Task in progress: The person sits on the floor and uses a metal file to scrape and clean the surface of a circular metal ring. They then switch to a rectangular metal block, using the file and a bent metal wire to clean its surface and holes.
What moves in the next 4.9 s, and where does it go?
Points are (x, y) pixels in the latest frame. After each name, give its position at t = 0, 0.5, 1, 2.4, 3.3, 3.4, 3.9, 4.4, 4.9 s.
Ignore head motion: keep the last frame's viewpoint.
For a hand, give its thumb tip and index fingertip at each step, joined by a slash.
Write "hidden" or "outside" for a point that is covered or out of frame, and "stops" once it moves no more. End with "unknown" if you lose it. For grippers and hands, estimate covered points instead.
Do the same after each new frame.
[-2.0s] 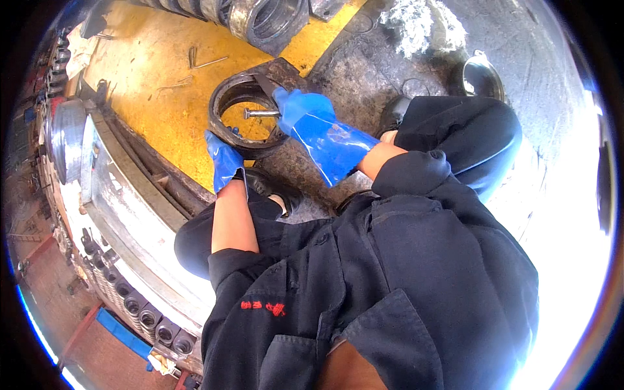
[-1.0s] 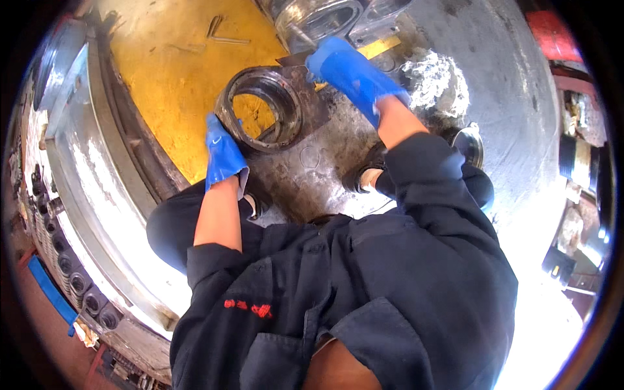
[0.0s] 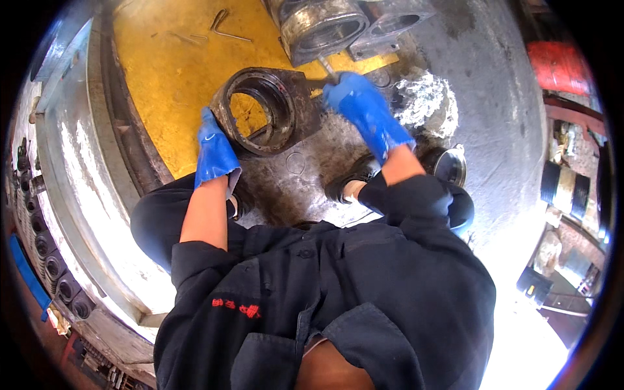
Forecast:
greasy metal ring housing with flat base: (263, 109) (270, 107) (267, 107) (270, 106) (260, 108) (266, 105) (276, 103) (272, 105) (270, 105)
flat metal file scraper with T-handle: (319, 83) (332, 90) (335, 114) (336, 118) (338, 156) (344, 149) (347, 118) (438, 4) (442, 33)
left hand: (204, 109)/(228, 108) (210, 105)/(231, 102) (207, 106)/(227, 102) (211, 102)/(231, 98) (203, 107)/(223, 102) (210, 105)/(230, 101) (219, 97)/(243, 91) (213, 102)/(241, 95) (214, 102)/(240, 97)
right hand: (327, 89)/(335, 88) (338, 98)/(336, 91) (336, 124)/(332, 114) (340, 132)/(338, 118) (339, 166)/(338, 153) (347, 157)/(344, 148) (354, 128)/(355, 121) (442, 37)/(444, 40) (443, 69)/(447, 67)

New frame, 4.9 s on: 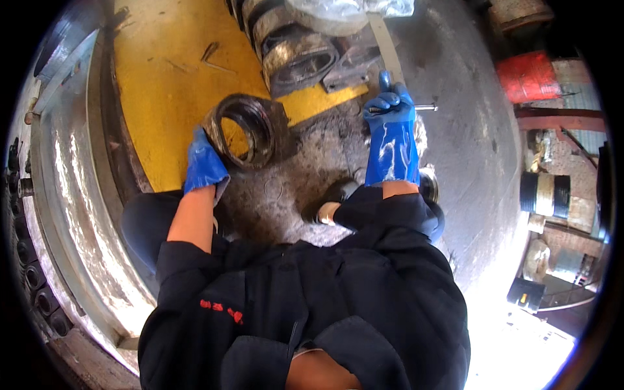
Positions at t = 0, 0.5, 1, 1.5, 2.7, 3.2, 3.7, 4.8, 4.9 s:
greasy metal ring housing with flat base: (247, 131) (246, 131) (247, 131) (252, 123) (288, 125) (308, 141) (296, 154) (243, 129) (252, 125)
flat metal file scraper with T-handle: (388, 55) (345, 132) (341, 144) stops
left hand: (199, 126)/(221, 123) (198, 127)/(219, 124) (199, 124)/(220, 121) (210, 120)/(227, 124) (279, 133)/(283, 143) (309, 153)/(304, 160) (316, 170)/(308, 173) (212, 116)/(223, 118) (232, 120)/(237, 119)
right hand: (395, 87)/(398, 85) (341, 142)/(342, 142) (290, 127)/(301, 115) (231, 146)/(247, 145) (295, 143)/(296, 145) (330, 164)/(324, 165) (332, 162)/(327, 165) (222, 89)/(238, 87) (223, 86)/(238, 83)

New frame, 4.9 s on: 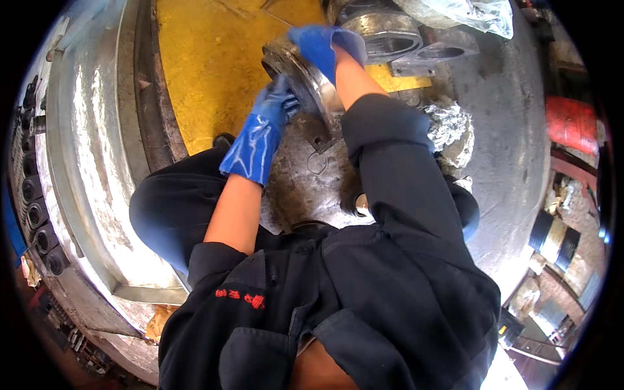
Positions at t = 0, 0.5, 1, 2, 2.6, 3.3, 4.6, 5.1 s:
greasy metal ring housing with flat base: (306, 90) (289, 77) (259, 83) (300, 98) (285, 85) (270, 77) (262, 84) (269, 79)
left hand: (285, 79)/(289, 79) (274, 66)/(273, 68) (227, 72)/(238, 76) (265, 68)/(265, 71) (247, 84)/(242, 83) (227, 89)/(222, 42) (219, 93)/(218, 46) (224, 92)/(225, 46)
right hand: (282, 38)/(297, 39) (337, 57)/(336, 65) (312, 145)/(315, 149) (284, 160)/(281, 165) (282, 157)/(280, 161) (290, 120)/(306, 118) (386, 163)/(389, 163) (380, 157)/(382, 155)

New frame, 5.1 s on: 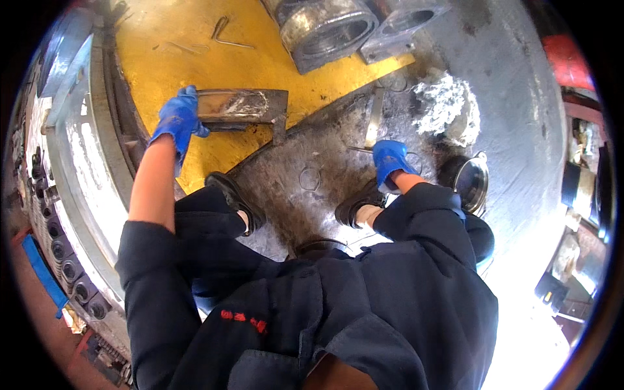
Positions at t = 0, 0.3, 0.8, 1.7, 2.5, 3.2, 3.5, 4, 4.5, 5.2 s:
flat metal file scraper with T-handle: (374, 120) (354, 99) (303, 156) (288, 165) (293, 128) (281, 132) (291, 119) (283, 131) (284, 110) (287, 117)
left hand: (199, 135)/(188, 90) (202, 126)/(193, 88) (210, 81)/(203, 83) (199, 92)/(195, 82) (203, 107)/(202, 79) (203, 114)/(197, 84) (202, 119)/(198, 84) (200, 122)/(196, 87) (204, 130)/(199, 84) (203, 131)/(198, 84)
right hand: (380, 157)/(382, 154) (366, 132)/(361, 123) (342, 185)/(331, 159) (316, 196)/(306, 174) (312, 166)/(311, 148) (305, 167)/(302, 147) (305, 155)/(302, 132) (308, 164)/(301, 145) (319, 146)/(302, 121) (321, 151)/(308, 127)

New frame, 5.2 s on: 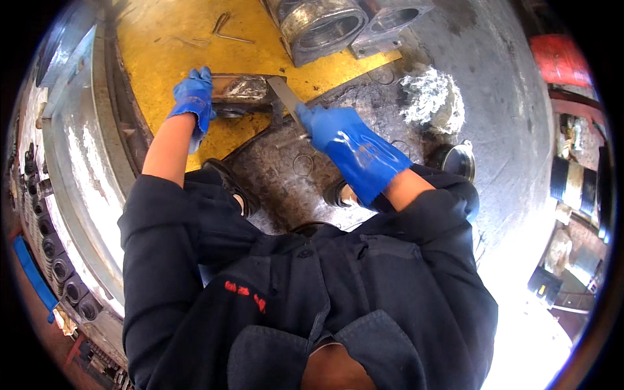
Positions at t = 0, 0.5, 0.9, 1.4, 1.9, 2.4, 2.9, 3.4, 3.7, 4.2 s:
flat metal file scraper with T-handle: (288, 98) (287, 107) (286, 111) (308, 97) (295, 135) (292, 134) (266, 114) (262, 104) (269, 100) (245, 111)
left hand: (206, 114)/(203, 70) (205, 115)/(203, 71) (203, 108)/(203, 72) (206, 105)/(205, 71) (206, 108)/(202, 71) (204, 107)/(201, 74) (206, 109)/(204, 71) (205, 109)/(204, 71) (208, 100)/(204, 72) (206, 106)/(201, 72)
right hand: (319, 129)/(307, 109) (313, 134)/(305, 117) (312, 135)/(307, 122) (321, 127)/(318, 111) (323, 164)/(311, 142) (319, 163)/(309, 144) (289, 143)/(279, 123) (281, 130)/(278, 117) (281, 128)/(277, 111) (272, 129)/(270, 120)

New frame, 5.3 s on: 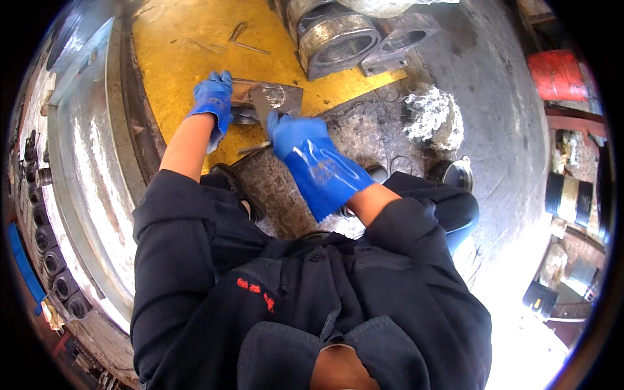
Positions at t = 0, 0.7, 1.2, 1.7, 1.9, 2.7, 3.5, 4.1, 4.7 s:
flat metal file scraper with T-handle: (263, 110) (264, 109) (266, 103) (271, 111) (274, 113) (285, 108) (285, 117) (269, 116) (321, 111)
right hand: (281, 133)/(276, 119) (280, 122)/(278, 114) (281, 118)/(280, 111) (290, 128)/(290, 118) (294, 132)/(295, 121) (299, 126)/(298, 116) (307, 136)/(304, 125) (293, 132)/(290, 124) (338, 137)/(334, 123)

